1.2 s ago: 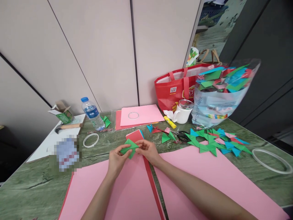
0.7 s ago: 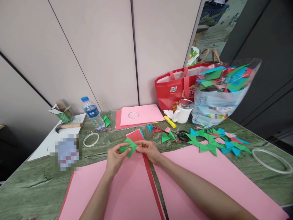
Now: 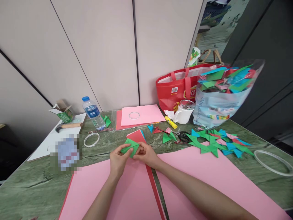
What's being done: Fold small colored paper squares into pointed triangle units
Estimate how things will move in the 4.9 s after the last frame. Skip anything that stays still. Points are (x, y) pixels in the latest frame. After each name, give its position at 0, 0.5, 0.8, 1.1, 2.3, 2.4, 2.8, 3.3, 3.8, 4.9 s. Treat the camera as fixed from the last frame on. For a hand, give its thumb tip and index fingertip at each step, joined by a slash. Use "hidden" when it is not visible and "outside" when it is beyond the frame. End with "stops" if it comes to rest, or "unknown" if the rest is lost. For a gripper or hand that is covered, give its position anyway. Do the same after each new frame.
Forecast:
green folded paper piece: (131, 147) (131, 148) (130, 147) (130, 148) (130, 148) (129, 147) (133, 150) (136, 155) (137, 153) (133, 143)
left hand: (133, 149)/(130, 146) (134, 150)/(130, 146) (133, 149)/(130, 146) (133, 149)/(130, 145) (132, 150)/(129, 145) (132, 149)/(128, 145) (132, 147)/(131, 141) (134, 149)/(136, 152) (135, 150)/(134, 155) (132, 151)/(133, 150)
right hand: (133, 159)/(135, 149) (133, 158)/(134, 150) (133, 157)/(133, 146) (133, 156)/(134, 142) (138, 149)/(138, 149) (139, 148)/(137, 150) (137, 148)/(138, 149) (137, 146)/(138, 151) (138, 146)/(137, 146) (136, 153)/(136, 150)

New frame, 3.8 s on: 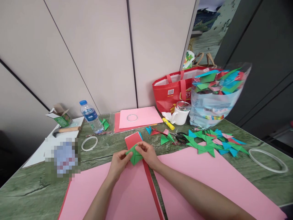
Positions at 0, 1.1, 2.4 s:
green folded paper piece: (135, 155) (131, 145) (131, 145)
left hand: (134, 152)/(133, 158) (131, 154)/(132, 152) (132, 152)/(129, 151)
right hand: (136, 148)/(135, 148) (134, 155)/(134, 152) (134, 151)/(135, 151)

